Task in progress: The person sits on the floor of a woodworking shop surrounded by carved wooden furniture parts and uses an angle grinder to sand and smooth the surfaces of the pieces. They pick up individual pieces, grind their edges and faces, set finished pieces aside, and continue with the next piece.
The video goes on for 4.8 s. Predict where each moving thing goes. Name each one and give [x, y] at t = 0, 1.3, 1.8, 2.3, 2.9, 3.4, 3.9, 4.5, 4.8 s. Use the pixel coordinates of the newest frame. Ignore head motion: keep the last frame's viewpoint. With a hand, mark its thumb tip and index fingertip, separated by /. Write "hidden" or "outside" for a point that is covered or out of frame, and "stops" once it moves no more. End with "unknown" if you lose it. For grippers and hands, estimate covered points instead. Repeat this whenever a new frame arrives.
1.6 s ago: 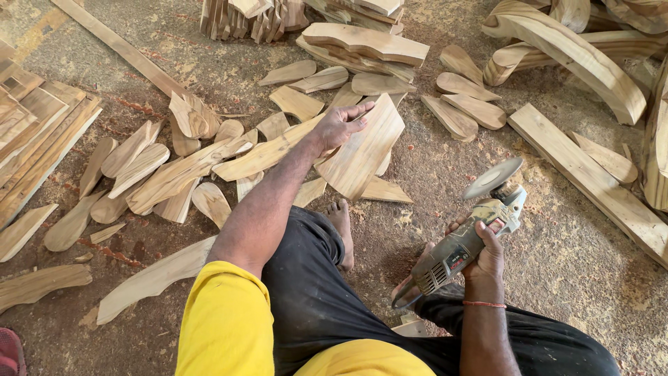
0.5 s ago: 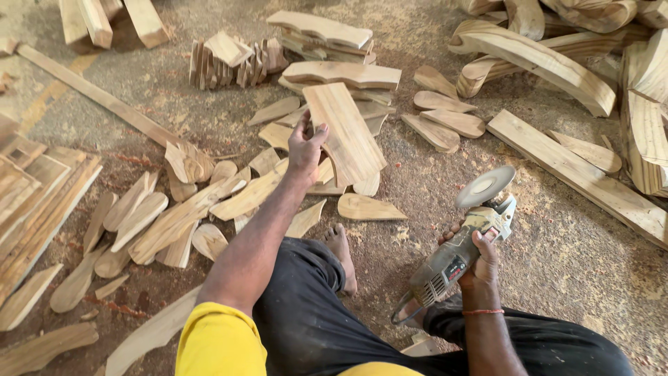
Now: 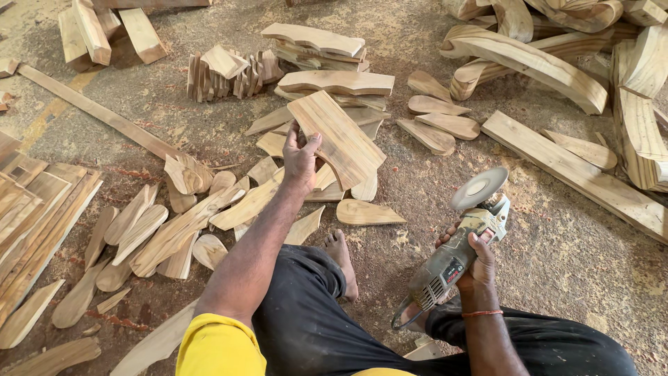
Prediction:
wide flat wooden piece with notched edge: [336, 139] [334, 152] [337, 164] [342, 166] [347, 168] [349, 168] [255, 199] outside outside
left hand: [318, 135]/[301, 117] [327, 132]/[322, 121] [338, 138]/[335, 128] [339, 141]/[335, 127] [337, 144]/[331, 120] [336, 144]/[328, 107] [255, 185]/[244, 164] [216, 366]/[207, 361] [279, 279]/[258, 270]
right hand: [470, 236]/[459, 223] [477, 232]/[464, 220] [478, 231]/[465, 220] [477, 231]/[464, 222] [477, 231]/[463, 220] [477, 229]/[464, 220] [502, 223]/[491, 215] [483, 211]/[473, 205] [508, 213]/[494, 211]

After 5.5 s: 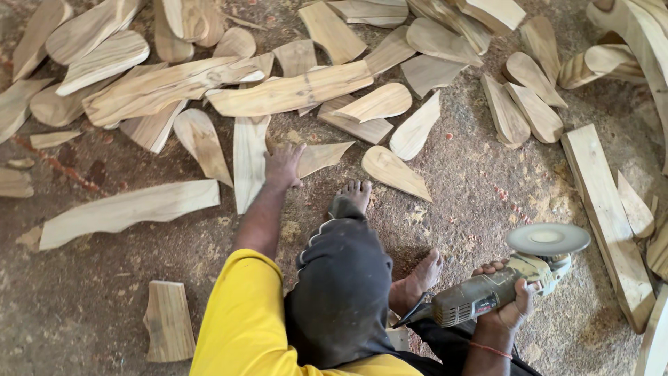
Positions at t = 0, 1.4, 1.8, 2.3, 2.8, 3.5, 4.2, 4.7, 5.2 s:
angle grinder with sanding disc: hidden [531, 261] [500, 242] [442, 213] [456, 206] [444, 211] [470, 201] [442, 206] [459, 193]
teardrop-shaped wooden piece: [316, 158] [381, 192] [383, 191] [372, 197] [379, 194] [374, 196] [382, 193] [374, 196] [382, 193]
left hand: [303, 189]/[302, 142] [356, 196]/[350, 195] [353, 202]/[355, 194] [349, 204]/[355, 195] [354, 204]/[355, 193] stops
right hand: [522, 283]/[506, 265] [508, 272]/[537, 261] [484, 256]/[498, 248] [436, 228]/[448, 211] [451, 223]/[468, 205] [442, 226]/[453, 209] [462, 221]/[476, 206] [439, 224]/[450, 208] [457, 218]/[473, 199]

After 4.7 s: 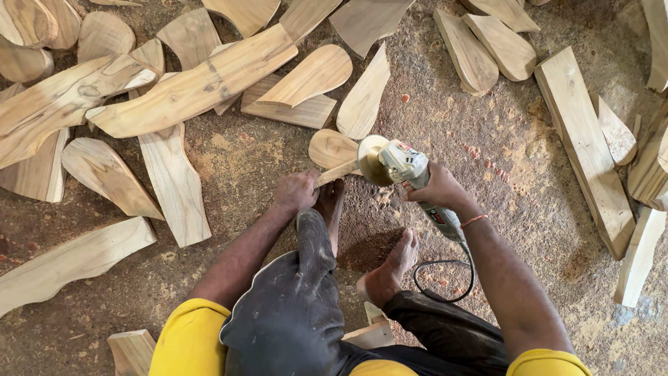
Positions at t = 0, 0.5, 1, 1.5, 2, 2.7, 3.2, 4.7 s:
angle grinder with sanding disc: [410, 175] [426, 158] [470, 195] [441, 206] [409, 205] [429, 178] [440, 193] [478, 187]
teardrop-shaped wooden piece: [338, 172] [347, 167] [338, 173] [361, 177] [348, 187] [361, 182] [364, 183] [363, 171]
left hand: [316, 188]/[315, 177] [319, 189]/[314, 177] [309, 193]/[308, 179] [343, 198]/[343, 181] [339, 196]/[343, 183] [341, 197]/[343, 184] [341, 194]/[346, 186] [339, 191]/[336, 178]
right hand: [408, 198]/[419, 175] [427, 188]/[442, 161] [456, 217]/[472, 201] [430, 226]/[443, 208] [409, 230]/[418, 203] [430, 211]/[446, 181] [432, 220]/[448, 191] [462, 218]/[490, 191]

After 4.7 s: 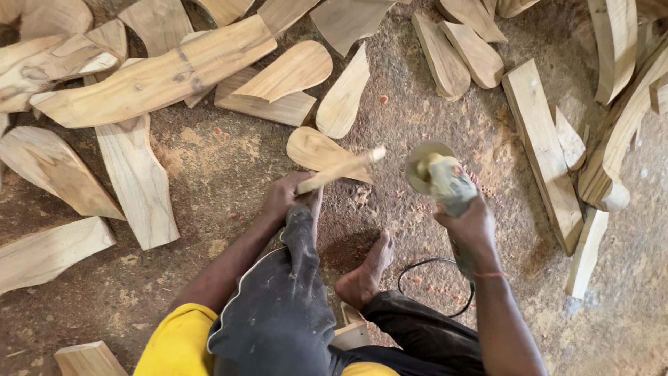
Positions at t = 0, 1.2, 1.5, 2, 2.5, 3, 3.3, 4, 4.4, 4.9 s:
angle grinder with sanding disc: [450, 188] [438, 222] [429, 217] [393, 193] [423, 198] [408, 193] [404, 202] [420, 214] [382, 212] [399, 212]
teardrop-shaped wooden piece: [340, 170] [344, 176] [345, 183] [333, 186] [344, 180] [339, 182] [337, 182] [337, 182] [326, 187] [323, 188]
left hand: [316, 190]/[313, 177] [332, 203]/[313, 179] [319, 198]/[315, 185] [312, 196]/[315, 180] [318, 198]/[316, 179] [313, 199]/[312, 182] [310, 199]/[313, 182] [307, 199]/[307, 185] [303, 204]/[302, 186] [303, 202]/[303, 200]
right hand: [435, 218]/[461, 192] [423, 244]/[445, 225] [414, 240]/[436, 217] [395, 227]/[411, 194] [413, 221]/[430, 195] [406, 225]/[421, 198] [404, 231]/[419, 205] [407, 227]/[419, 211] [385, 246]/[399, 218] [397, 237]/[403, 213]

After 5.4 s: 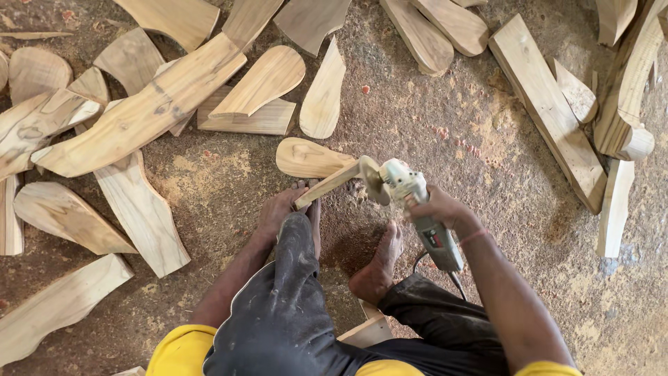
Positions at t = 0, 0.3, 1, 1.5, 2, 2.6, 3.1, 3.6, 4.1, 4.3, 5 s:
angle grinder with sanding disc: [411, 201] [413, 202] [415, 202] [465, 211] [426, 233] [405, 209] [363, 177] [366, 187] [367, 198] [363, 182] [379, 206]
teardrop-shaped wooden piece: [328, 184] [327, 184] [329, 182] [309, 169] [293, 151] [298, 138] [290, 139] [292, 138] [297, 139] [290, 139] [281, 140]
left hand: [308, 203]/[309, 193] [307, 200]/[309, 194] [310, 202]/[308, 186] [290, 184]/[290, 170] [278, 162]/[276, 149] [295, 153]/[279, 124] [292, 154]/[281, 127] [290, 152]/[284, 133] [292, 151]/[287, 131] [289, 146]/[287, 134] [284, 154]/[280, 134]
right hand: [407, 214]/[414, 194] [407, 214]/[404, 200] [408, 213]/[413, 199] [448, 225]/[451, 200] [416, 240]/[415, 221] [392, 220]/[395, 205] [355, 201]/[371, 169] [348, 206]/[359, 185] [357, 205]/[358, 189] [352, 201]/[363, 182] [368, 216]/[373, 202]

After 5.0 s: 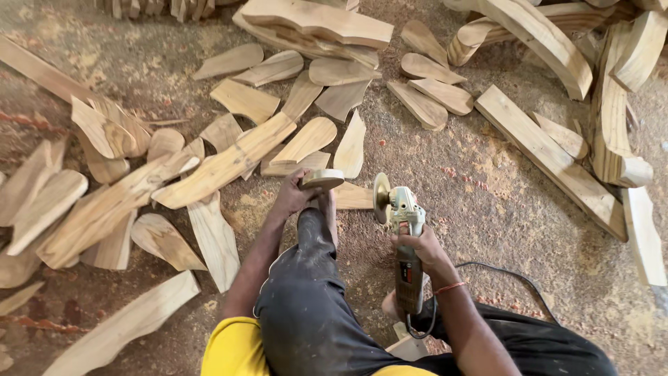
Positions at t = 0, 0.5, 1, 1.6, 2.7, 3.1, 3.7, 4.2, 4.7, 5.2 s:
angle grinder with sanding disc: [405, 232] [389, 231] [370, 223] [416, 225] [407, 232] [401, 216] [398, 239] [410, 240] [390, 232] [421, 235]
teardrop-shaped wooden piece: [322, 179] [314, 189] [306, 188] [326, 172] [347, 191] [342, 190] [338, 192] [342, 208] [331, 207] [350, 200]
left hand: [323, 190]/[321, 175] [304, 196]/[312, 183] [300, 196]/[305, 184] [325, 182]/[321, 169] [345, 199]/[343, 189] [344, 201]/[342, 188] [334, 200]/[334, 187] [336, 212]/[332, 201] [338, 211]/[333, 201] [340, 206]/[329, 194]
right hand: [396, 240]/[399, 230] [380, 241]/[386, 230] [363, 236]/[369, 220] [404, 232]/[410, 217] [398, 249]/[404, 234] [398, 242]/[410, 216] [389, 248]/[392, 237] [401, 255]/[406, 240] [381, 250]/[390, 232] [410, 250]/[418, 239]

